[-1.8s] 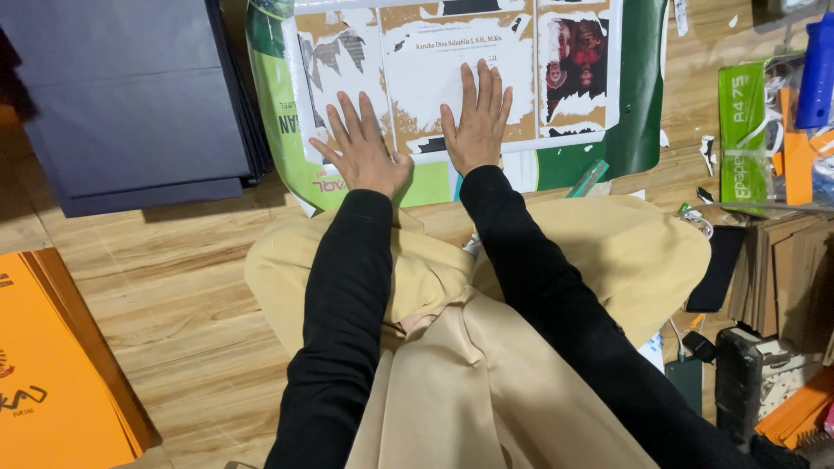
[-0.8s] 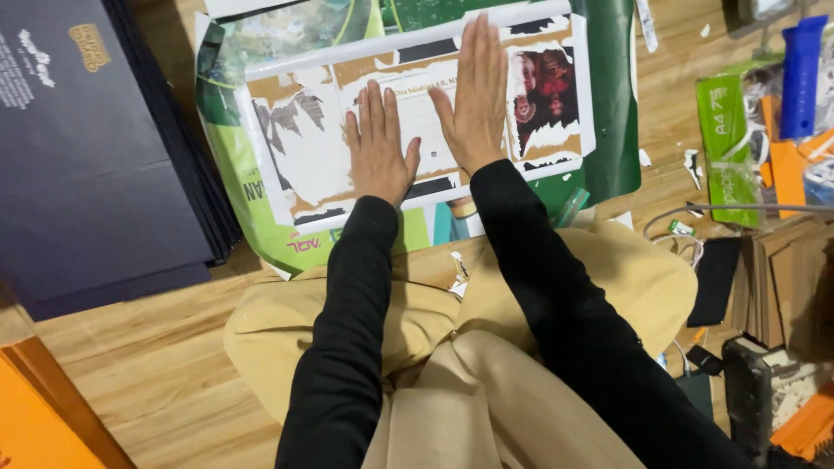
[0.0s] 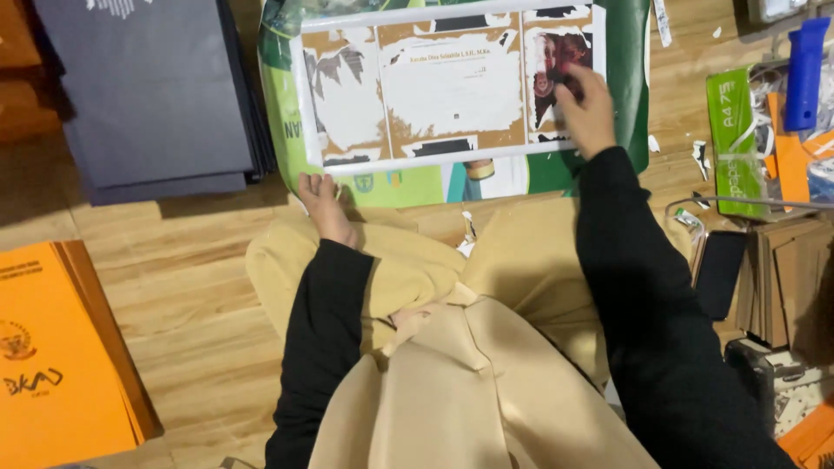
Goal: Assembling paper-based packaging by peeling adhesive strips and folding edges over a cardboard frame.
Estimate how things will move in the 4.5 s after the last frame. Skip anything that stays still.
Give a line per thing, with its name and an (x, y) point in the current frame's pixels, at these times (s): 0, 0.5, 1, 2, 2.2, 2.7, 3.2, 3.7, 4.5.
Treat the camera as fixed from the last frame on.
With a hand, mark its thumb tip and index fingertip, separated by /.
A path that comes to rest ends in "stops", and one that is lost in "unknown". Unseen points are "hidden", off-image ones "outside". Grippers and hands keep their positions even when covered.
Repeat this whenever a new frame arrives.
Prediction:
left hand: (332, 177)/(307, 168) (322, 254)/(328, 258) (236, 382)/(240, 376) (239, 455)/(238, 456) (229, 457)/(244, 458) (226, 344)/(243, 351) (175, 411)/(194, 400) (324, 273)/(332, 232) outside/(427, 4)
right hand: (562, 92)/(570, 68) (635, 167)/(645, 154) (615, 212)/(615, 215) outside outside (687, 336)/(690, 340) (487, 178)/(518, 196) (654, 128)/(652, 130) (582, 105)/(588, 87)

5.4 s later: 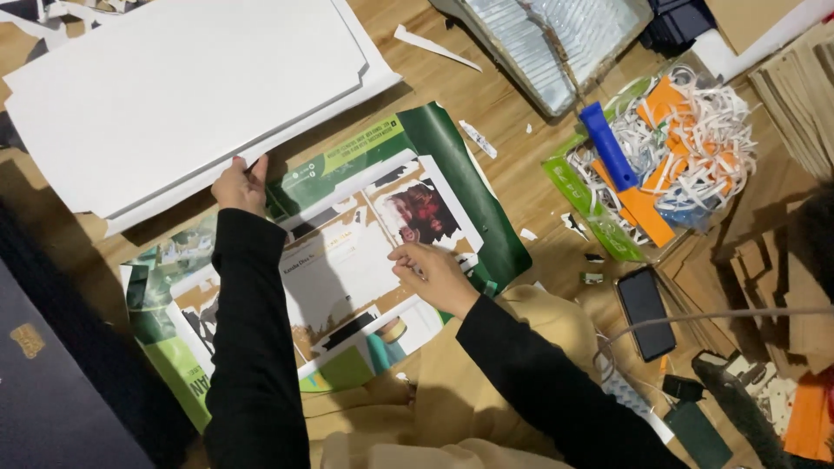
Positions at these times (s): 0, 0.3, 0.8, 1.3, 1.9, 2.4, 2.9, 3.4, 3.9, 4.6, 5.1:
cardboard frame on white paper cover: (328, 263) (328, 263) (328, 263) (328, 263) (328, 263) (328, 263) (328, 263) (328, 263) (328, 263) (321, 305) (318, 313)
stack of white paper sheets: (195, 91) (205, 81) (143, 82) (95, 147) stops
left hand: (236, 159)/(234, 165) (241, 138)/(236, 145) (180, 95)/(194, 91) (260, 367)/(246, 365) outside outside (387, 462)/outside outside (291, 459)/(300, 437) (277, 426)/(287, 415) (283, 428)/(287, 412)
right hand: (398, 269)/(394, 261) (397, 266)/(392, 257) (393, 264)/(391, 258) (468, 224)/(474, 213) (485, 332)/(488, 330) (453, 414)/(471, 397) (448, 422)/(459, 394) (435, 400)/(449, 368) (474, 299)/(480, 282) (481, 282)/(479, 280) (475, 285)/(473, 287)

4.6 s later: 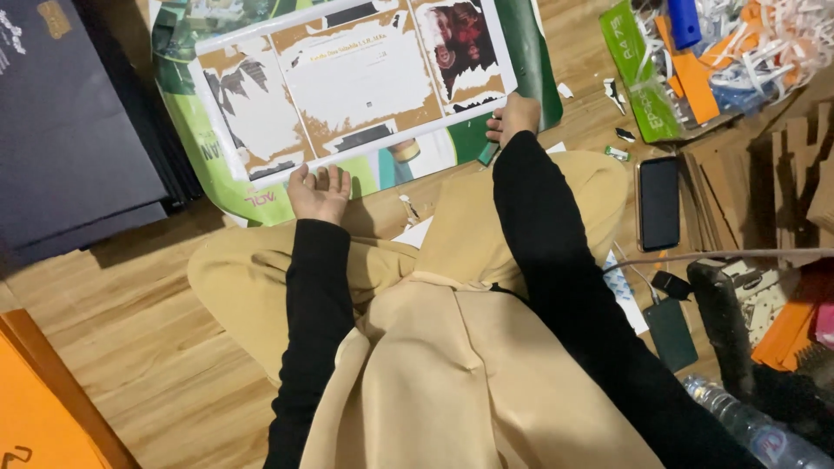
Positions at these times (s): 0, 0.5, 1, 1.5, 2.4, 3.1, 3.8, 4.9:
cardboard frame on white paper cover: (357, 76) (354, 80) (354, 76) (352, 74) (350, 76) (381, 77) (339, 41) (350, 87)
left hand: (304, 163)/(309, 175) (309, 165)/(311, 166) (311, 174)/(314, 172) (313, 177)/(311, 175) (316, 182)/(315, 178) (349, 155)/(359, 158) (223, 41)/(232, 46) (368, 203)/(342, 192)
right hand: (513, 96)/(510, 101) (508, 94)/(505, 98) (509, 90)/(510, 92) (515, 79)/(512, 86) (497, 71)/(510, 73) (535, 76)/(543, 69) (433, 169)/(452, 153) (404, 189)/(424, 184)

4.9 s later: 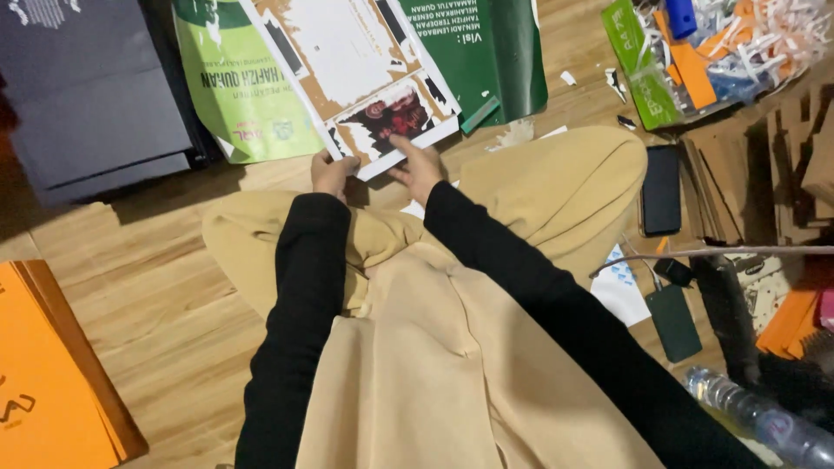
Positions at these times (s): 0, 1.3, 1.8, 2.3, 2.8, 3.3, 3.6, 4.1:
cardboard frame on white paper cover: (349, 46) (337, 28) (327, 26) (350, 42) (355, 48) (337, 21) (340, 35) (347, 28)
left hand: (359, 157)/(335, 147) (392, 56)/(404, 40) (377, 76)/(398, 34) (336, 25)/outside (340, 39)/outside (408, 72)/(407, 30) (408, 79)/(421, 57) (419, 86)/(429, 83)
right hand: (393, 136)/(414, 139) (425, 107)/(426, 62) (415, 103)/(428, 59) (400, 71)/(404, 15) (407, 63)/(402, 17) (424, 77)/(410, 37) (488, 87)/(468, 68) (499, 102)/(485, 90)

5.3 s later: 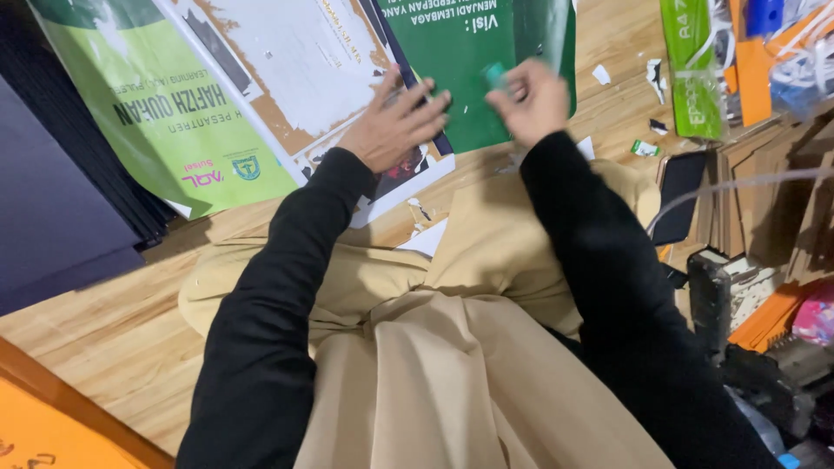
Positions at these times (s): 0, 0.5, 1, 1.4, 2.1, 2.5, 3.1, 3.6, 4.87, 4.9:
cardboard frame on white paper cover: (302, 59) (301, 59) (308, 38) (293, 41) (291, 21) (301, 27) (299, 41) (293, 37) stops
small teal plastic folding tool: (500, 81) (513, 87) (436, 69) (422, 77) (411, 66) (427, 81) (378, 21) (399, 40) outside outside
left hand: (416, 130)/(445, 113) (421, 152)/(441, 133) (425, 146)/(434, 135) (368, 67)/(391, 19) (361, 42)/(369, 19) (359, 36)/(368, 11) (331, 11)/outside (329, 11)/outside outside outside
right hand: (493, 103)/(508, 93) (505, 103)/(523, 90) (438, 90)/(446, 73) (421, 92)/(430, 78) (415, 80)/(426, 64) (433, 110)/(441, 109) (387, 41)/(396, 25) (409, 76)/(416, 58) outside outside

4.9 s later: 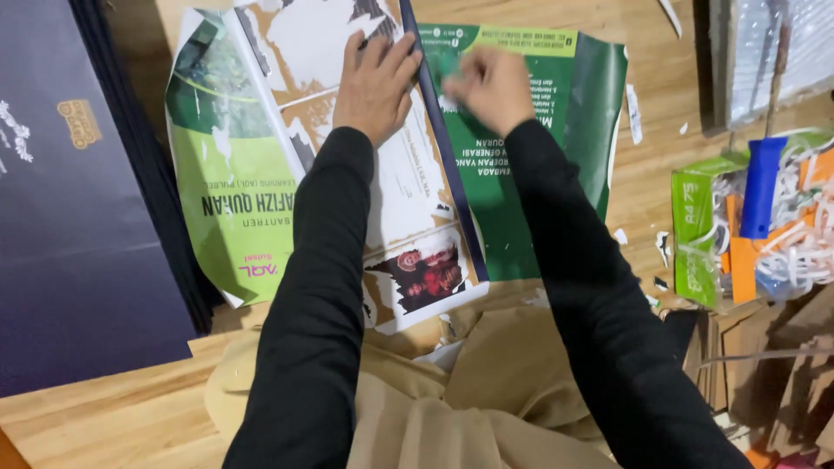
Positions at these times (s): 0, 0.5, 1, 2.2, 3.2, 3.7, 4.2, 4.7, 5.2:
cardboard frame on white paper cover: (367, 163) (373, 146) (377, 150) (364, 160) (362, 161) (358, 160) (356, 162) (360, 167) (358, 174)
small teal plastic folding tool: (453, 94) outside outside (426, 46) (426, 126) (428, 131) (414, 167) (439, 214) (451, 273)
left hand: (405, 79)/(413, 46) (411, 74)/(415, 43) (411, 74)/(417, 47) (373, 82)/(367, 36) (379, 128)/(358, 83) (381, 137)/(366, 98) (378, 141)/(366, 100) (379, 141)/(365, 105) (382, 145)/(368, 111)
right hand: (452, 89)/(463, 82) outside outside (424, 76)/(435, 64) (431, 139)/(441, 133) (436, 147)/(442, 142) (421, 181)/(430, 182) (439, 235)/(445, 223) (459, 287)/(466, 277)

